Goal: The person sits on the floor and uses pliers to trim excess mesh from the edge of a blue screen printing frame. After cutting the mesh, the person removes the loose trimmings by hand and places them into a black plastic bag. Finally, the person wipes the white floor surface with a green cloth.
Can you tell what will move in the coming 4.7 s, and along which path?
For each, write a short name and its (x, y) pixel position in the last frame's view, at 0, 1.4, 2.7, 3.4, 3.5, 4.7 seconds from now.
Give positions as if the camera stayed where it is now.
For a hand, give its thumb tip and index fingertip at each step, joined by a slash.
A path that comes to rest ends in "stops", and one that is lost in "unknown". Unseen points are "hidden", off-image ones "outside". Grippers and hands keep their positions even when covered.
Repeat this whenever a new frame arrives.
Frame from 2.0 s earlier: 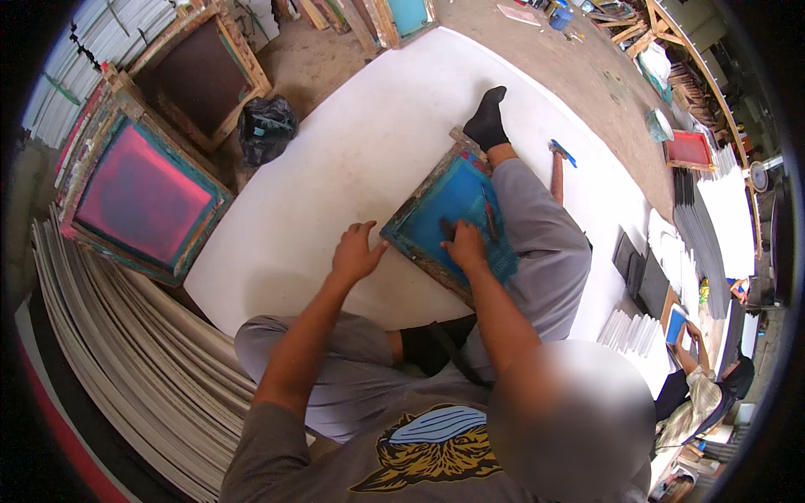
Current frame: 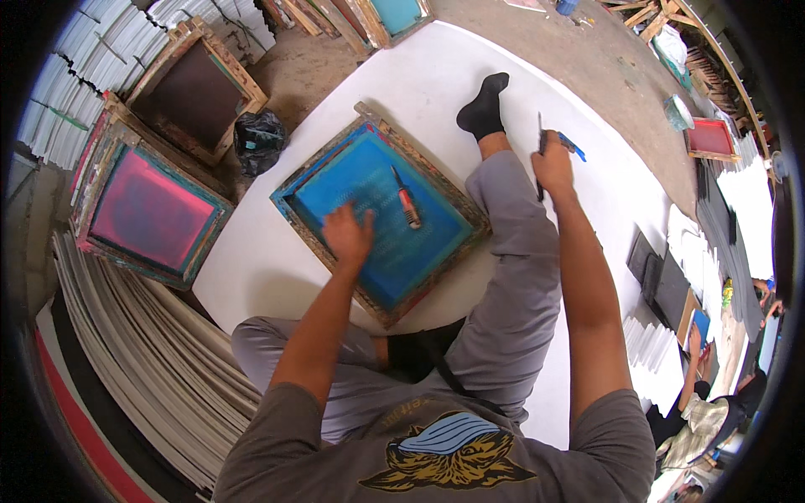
blue mesh screen printing frame: (377, 214) (377, 214) (218, 179) (180, 181) (180, 175) (199, 174)
red-handled screwdriver: (406, 201) (609, 214) hidden hidden hidden hidden
left hand: (369, 217)/(348, 199) (564, 234)/(555, 225) (217, 217)/(186, 215) (188, 224)/(173, 225) (190, 225)/(177, 227) (173, 225)/(185, 225)
right hand: (538, 153)/(545, 137) (551, 223)/(556, 217) (347, 122)/(355, 105) (297, 126)/(312, 104) (296, 128)/(311, 106) (303, 142)/(319, 125)

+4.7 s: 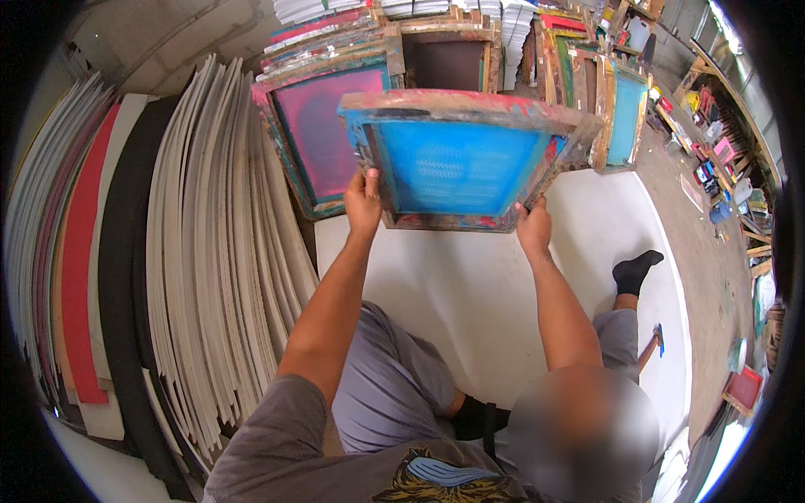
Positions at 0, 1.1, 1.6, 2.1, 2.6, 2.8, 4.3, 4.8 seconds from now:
blue mesh screen printing frame: (455, 163) (351, 137) (356, 144) stops
green cloth: hidden hidden hidden hidden hidden hidden (571, 366) (552, 353)
left hand: (372, 168)/(375, 176) (308, 175)/(281, 176) (385, 238)/(363, 227) (498, 259)/(487, 236) (537, 280)/(527, 261) (566, 287)/(558, 267) (574, 315)/(573, 305) (542, 291)/(541, 284)
right hand: (517, 203)/(535, 199) (417, 196)/(436, 167) (455, 279)/(460, 253) (475, 307)/(479, 279) (519, 307)/(539, 285) (559, 291)/(581, 276) (569, 383)/(579, 373) (549, 366)/(564, 359)

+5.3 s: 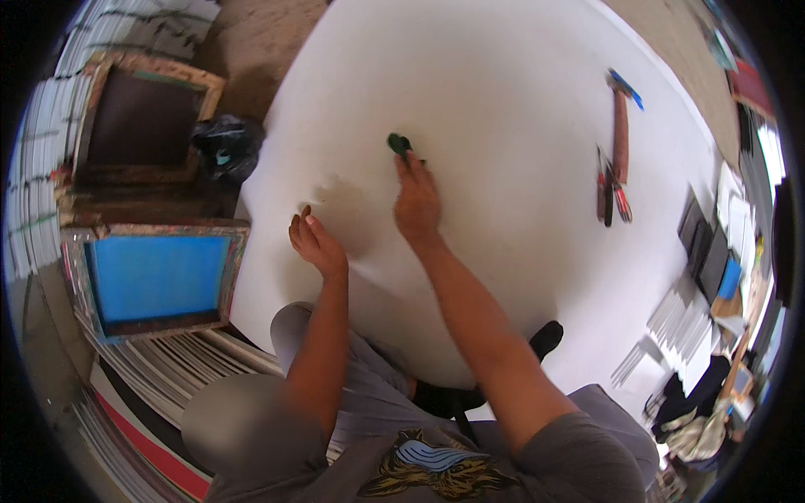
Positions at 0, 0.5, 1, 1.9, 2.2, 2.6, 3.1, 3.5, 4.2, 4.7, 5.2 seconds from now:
green cloth: (405, 152) (373, 221) (326, 179) (314, 334) (278, 226) (292, 197) (362, 204) (282, 67) (327, 117) (404, 139) (287, 13)
left hand: (311, 218)/(309, 206) (296, 245)/(277, 248) (307, 248)/(284, 250) (284, 357)/(293, 344) (289, 337)/(294, 330) (314, 275)/(304, 289) (316, 271)/(303, 293) stops
right hand: (401, 181)/(402, 157) (398, 219)/(373, 213) (350, 184)/(327, 172) (333, 332)/(314, 332) (290, 241)/(273, 223) (304, 219)/(285, 203) (381, 235)/(347, 221) (289, 77)/(280, 61) (358, 144)/(335, 120) (439, 183)/(407, 154) (284, 29)/(293, 13)

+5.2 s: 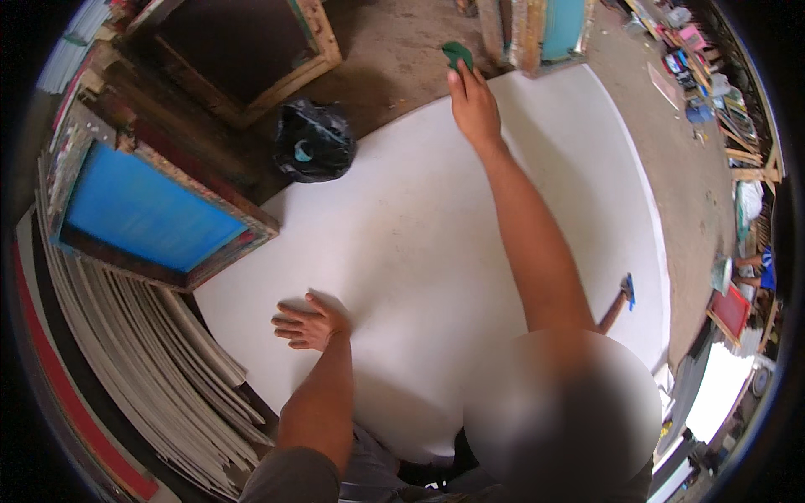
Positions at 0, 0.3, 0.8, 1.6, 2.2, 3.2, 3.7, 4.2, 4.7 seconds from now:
green cloth: (459, 59) (531, 211) (525, 159) (541, 128) (398, 144) (449, 192) (431, 203) (519, 261) hidden
right hand: (449, 76)/(462, 63) (493, 216)/(523, 210) (534, 166)/(545, 158) (549, 126)/(559, 128) (423, 149)/(404, 138) (444, 209)/(457, 205) (526, 278)/(557, 278) (568, 320)/(586, 327) unknown

